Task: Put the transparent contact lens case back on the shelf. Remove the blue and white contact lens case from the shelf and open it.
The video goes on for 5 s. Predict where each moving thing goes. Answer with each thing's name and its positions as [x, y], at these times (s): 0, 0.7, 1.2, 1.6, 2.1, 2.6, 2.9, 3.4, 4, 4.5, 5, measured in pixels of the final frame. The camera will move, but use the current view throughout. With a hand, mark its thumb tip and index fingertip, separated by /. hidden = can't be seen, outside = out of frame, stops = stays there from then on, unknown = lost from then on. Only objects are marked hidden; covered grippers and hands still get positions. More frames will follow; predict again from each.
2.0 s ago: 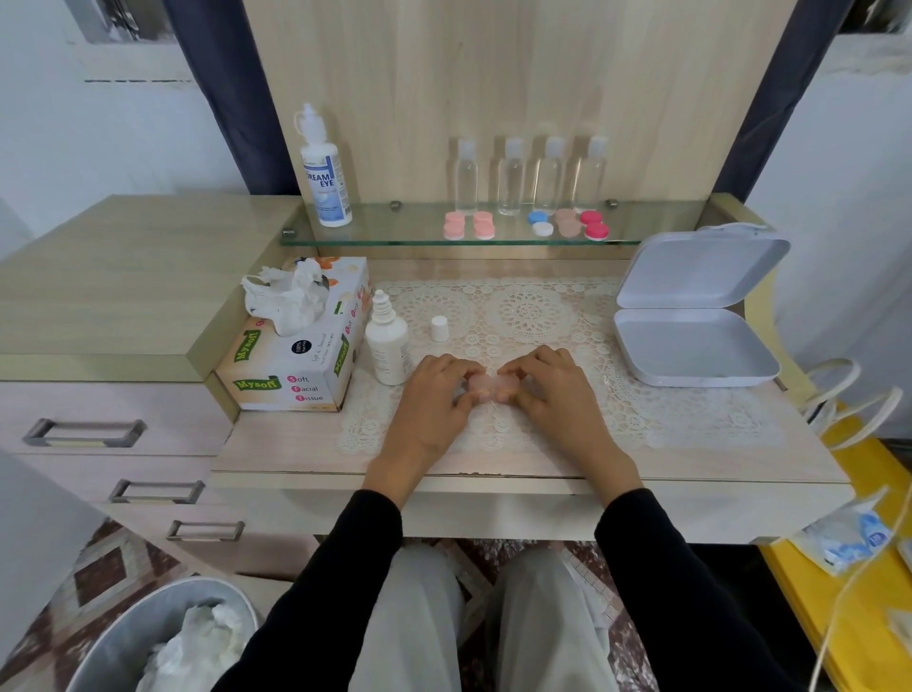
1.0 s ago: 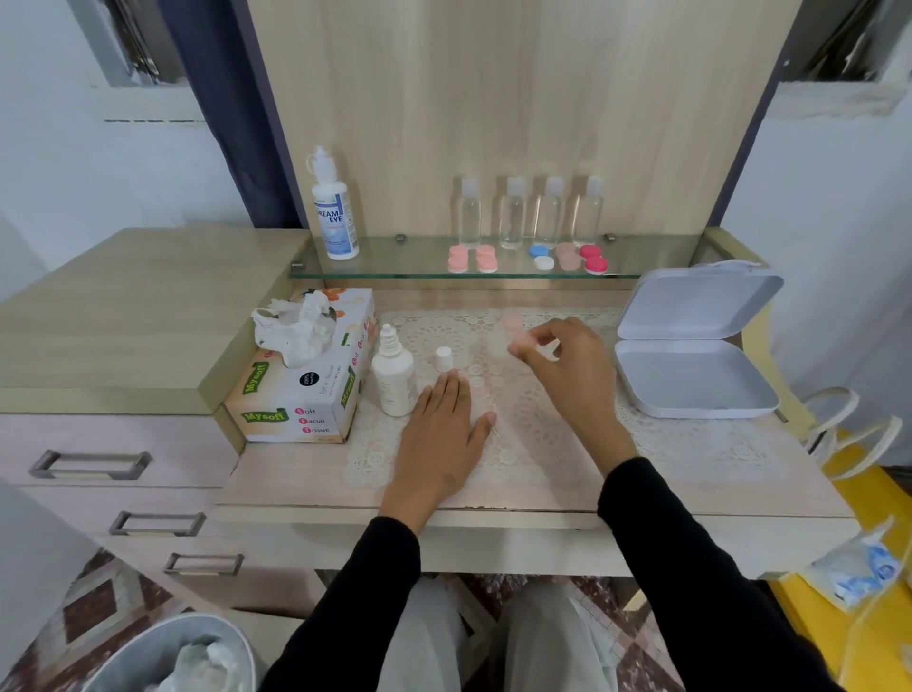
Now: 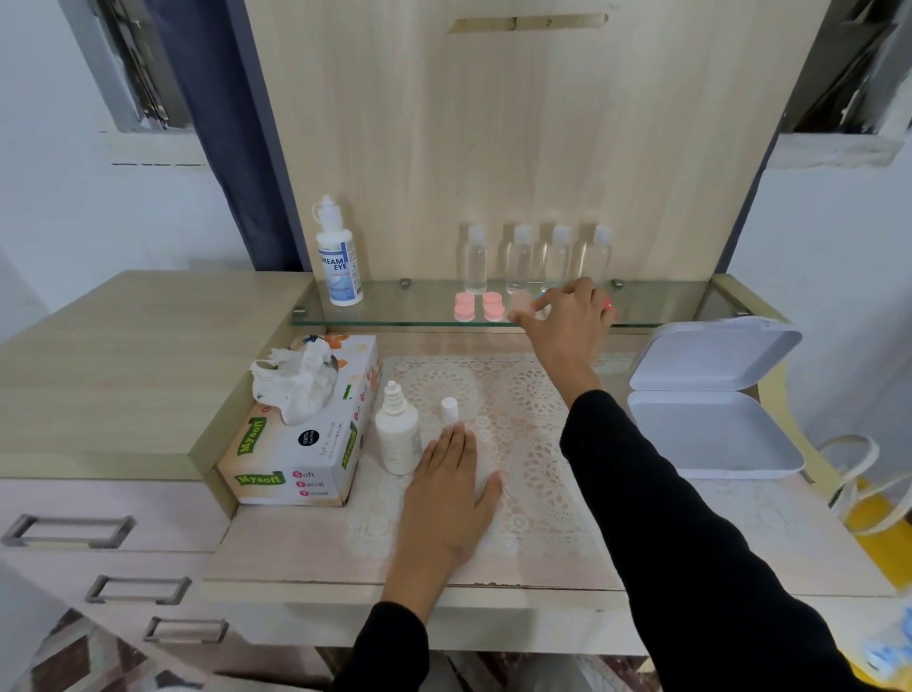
blue lens case cap: [547, 298] [547, 298] [517, 372] [498, 453] [495, 465] stops
white lens case cap: hidden [550, 311] [536, 387] [524, 458] [523, 467] stops
clear lens case base: hidden [548, 308] [526, 384] [511, 462] [509, 472] stops
left hand: [498, 470]/[468, 418] [500, 469]/[468, 418] [500, 465]/[469, 419] [500, 471]/[481, 430] [499, 472]/[495, 447] [506, 472]/[494, 449] [512, 472]/[493, 439] stops
right hand: [512, 311]/[539, 307] [545, 309]/[565, 305] [529, 389]/[537, 379] [520, 463]/[514, 442] [522, 472]/[512, 453] stops

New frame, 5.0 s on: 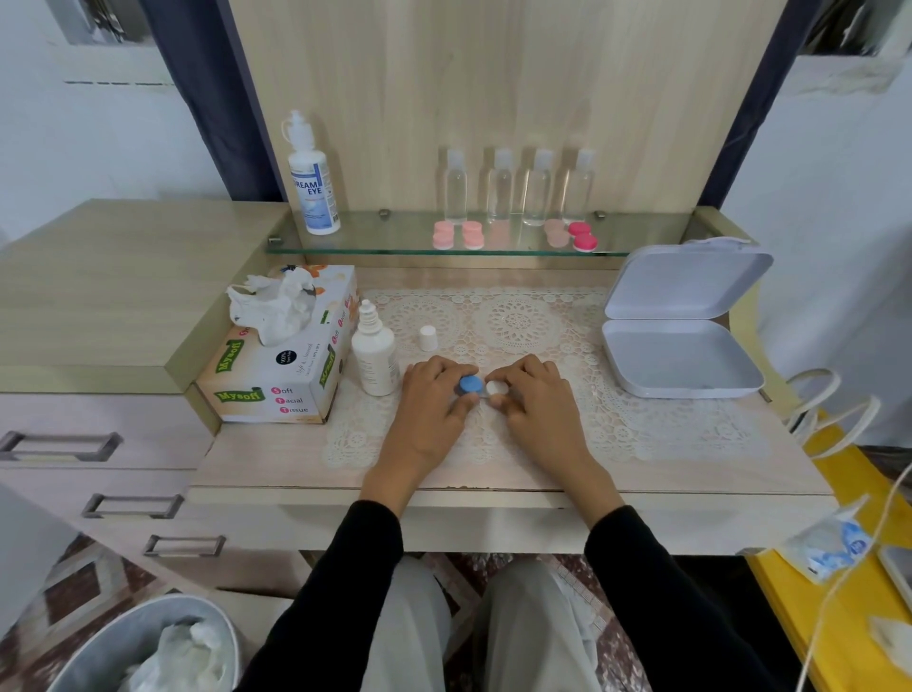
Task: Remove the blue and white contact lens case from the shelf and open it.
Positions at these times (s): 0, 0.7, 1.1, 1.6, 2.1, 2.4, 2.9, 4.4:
blue lens case cap: [470, 384] [455, 364] [459, 366] [459, 358] stops
left hand: [475, 391]/[475, 365] [442, 372]/[457, 346] [443, 374]/[462, 346] [484, 400]/[468, 370] [474, 396]/[465, 372] stops

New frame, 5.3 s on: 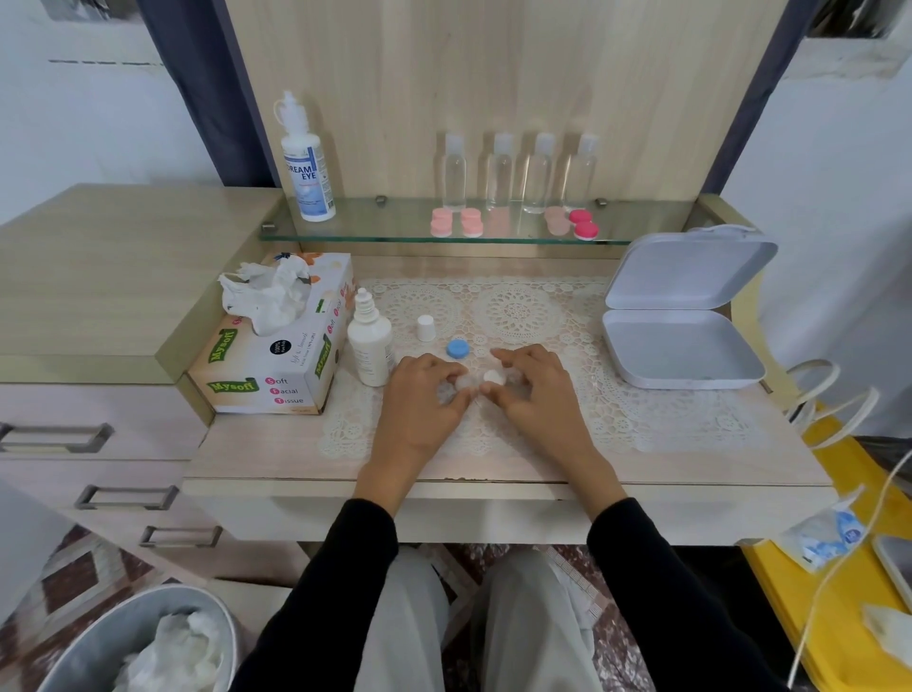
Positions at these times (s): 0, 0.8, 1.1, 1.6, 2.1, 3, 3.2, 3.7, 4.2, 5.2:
white lens case cap: [493, 377] [494, 374] [504, 351] [486, 348] stops
clear lens case base: [479, 382] [479, 383] [478, 383] [477, 383] [478, 382] [489, 382] [517, 360] [654, 348] [673, 353] [669, 352]
left hand: [475, 387]/[463, 366] [474, 387]/[463, 366] [472, 386]/[464, 366] [472, 385]/[463, 366] [473, 385]/[462, 366] [475, 380]/[440, 337] stops
right hand: [483, 381]/[492, 353] [488, 385]/[486, 366] [504, 357]/[496, 341] [482, 350]/[480, 334] [486, 394]/[490, 362] [496, 376]/[510, 360] [514, 363]/[531, 349] [636, 343]/[660, 334] [680, 362]/[674, 347] [679, 367]/[669, 349]

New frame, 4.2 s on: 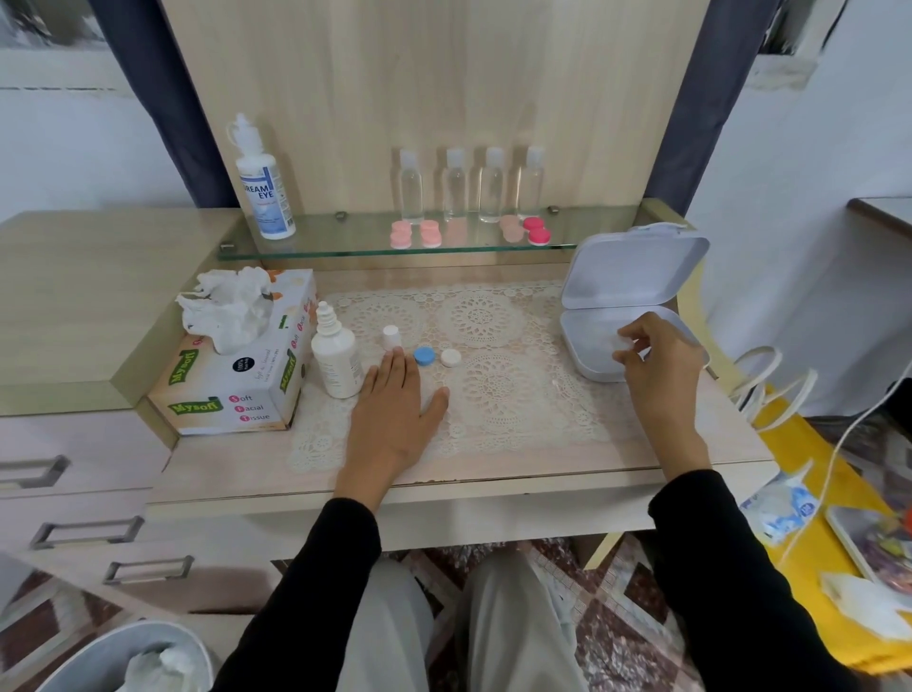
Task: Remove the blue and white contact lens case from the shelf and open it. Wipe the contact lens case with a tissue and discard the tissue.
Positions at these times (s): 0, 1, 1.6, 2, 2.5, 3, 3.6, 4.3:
clear lens case base: [626, 347] [622, 346] [616, 336] [521, 331] [447, 386] stops
white tissue: [227, 310] [227, 310] [227, 310] [227, 310] [227, 310] [227, 310] [254, 288] [216, 257]
left hand: [440, 386]/[405, 345] [440, 384]/[406, 345] [441, 384]/[406, 345] [439, 383]/[406, 339] [434, 394]/[429, 372] [330, 383]/[356, 361] [258, 290]/[233, 288] [190, 190]/[177, 189]
right hand: [633, 355]/[626, 341] [633, 360]/[622, 343] [612, 346]/[623, 330] [518, 344]/[533, 328] [449, 391]/[456, 373] stops

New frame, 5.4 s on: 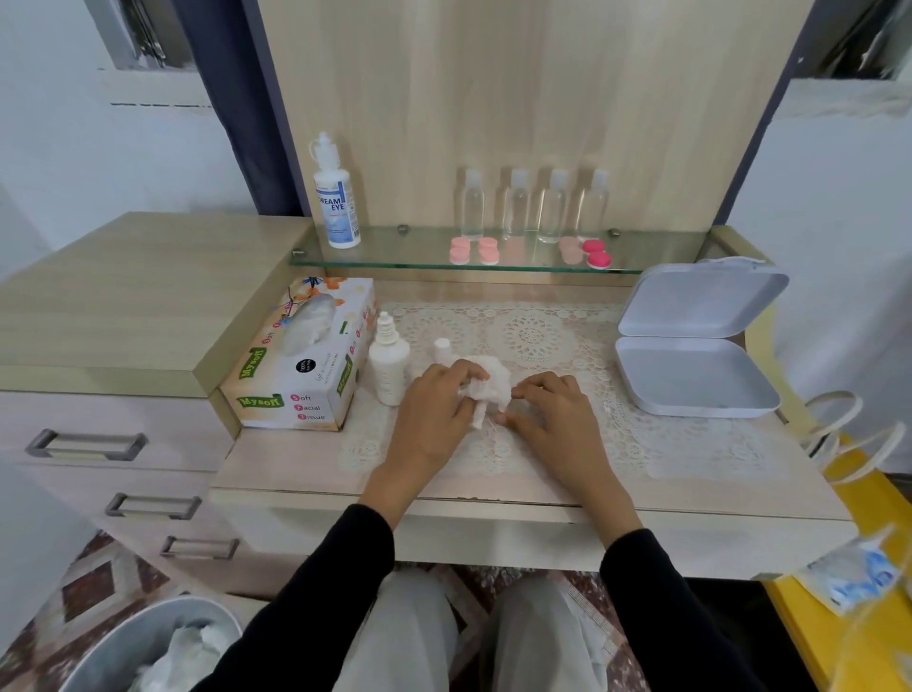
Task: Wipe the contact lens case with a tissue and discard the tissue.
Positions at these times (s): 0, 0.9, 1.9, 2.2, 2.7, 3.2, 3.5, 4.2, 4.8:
clear lens case base: [507, 407] [503, 405] [504, 405] [503, 406] [501, 402] [509, 398] [506, 397] [498, 399] [476, 398]
white tissue: [487, 385] [491, 385] [485, 390] [485, 391] [469, 394] [486, 399] [478, 398] [493, 374] [522, 386]
left hand: [471, 394]/[484, 377] [474, 403]/[472, 403] [480, 396]/[477, 390] [472, 399]/[477, 390] [468, 394]/[453, 399] [479, 391]/[485, 394] [477, 383]/[469, 404] [483, 389]/[495, 363] [480, 408]/[485, 374]
right hand: [496, 410]/[507, 398] [496, 408]/[505, 393] [495, 408]/[504, 395] [494, 408]/[504, 395] [506, 405]/[508, 389] [510, 403]/[509, 383] [511, 404]/[509, 384] [497, 398]/[502, 376] [535, 384]/[532, 384]

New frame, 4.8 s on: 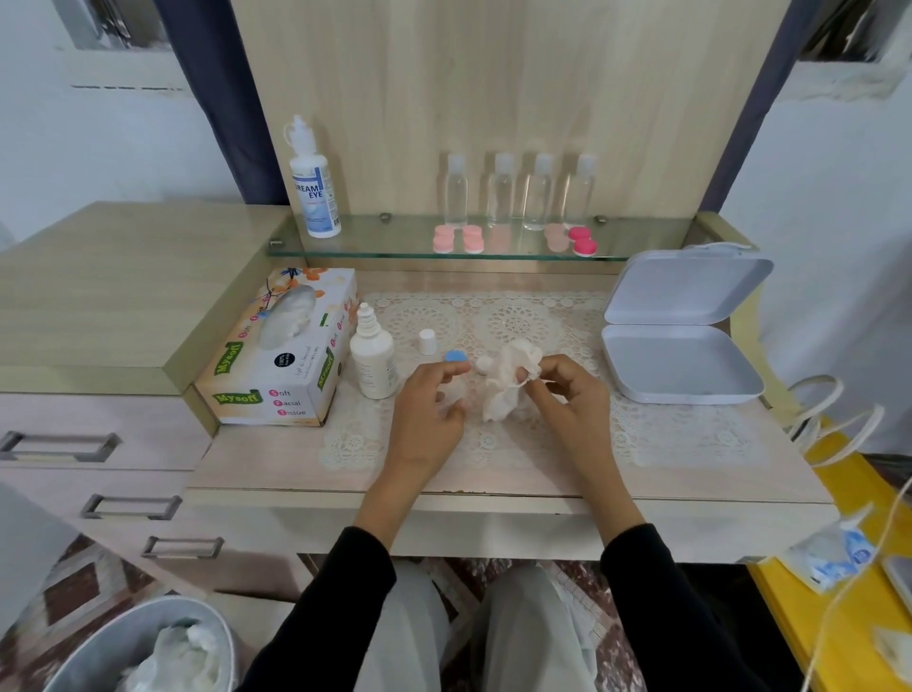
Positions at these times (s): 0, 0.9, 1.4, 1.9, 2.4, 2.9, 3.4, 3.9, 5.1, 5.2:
clear lens case base: [462, 390] [493, 408] [475, 400] stops
white tissue: [507, 377] [537, 369] [516, 397] [493, 394] [495, 397] [512, 388] [500, 392] [508, 390] [511, 379] [539, 372]
left hand: [466, 399]/[470, 365] [513, 414]/[503, 389] [482, 410]/[478, 388] [478, 408]/[475, 389] [479, 409]/[473, 388] [477, 409]/[475, 389] [475, 412]/[473, 390] [476, 412]/[473, 390] [482, 405]/[475, 382] [482, 402]/[475, 380]
right hand: [521, 374]/[518, 375] [550, 361]/[558, 353] [534, 383]/[523, 374] [498, 399]/[503, 406] [507, 393]/[500, 398] [520, 379]/[508, 375] [485, 409]/[493, 375] [492, 401]/[504, 386] [505, 385]/[507, 368] [524, 368]/[533, 355]

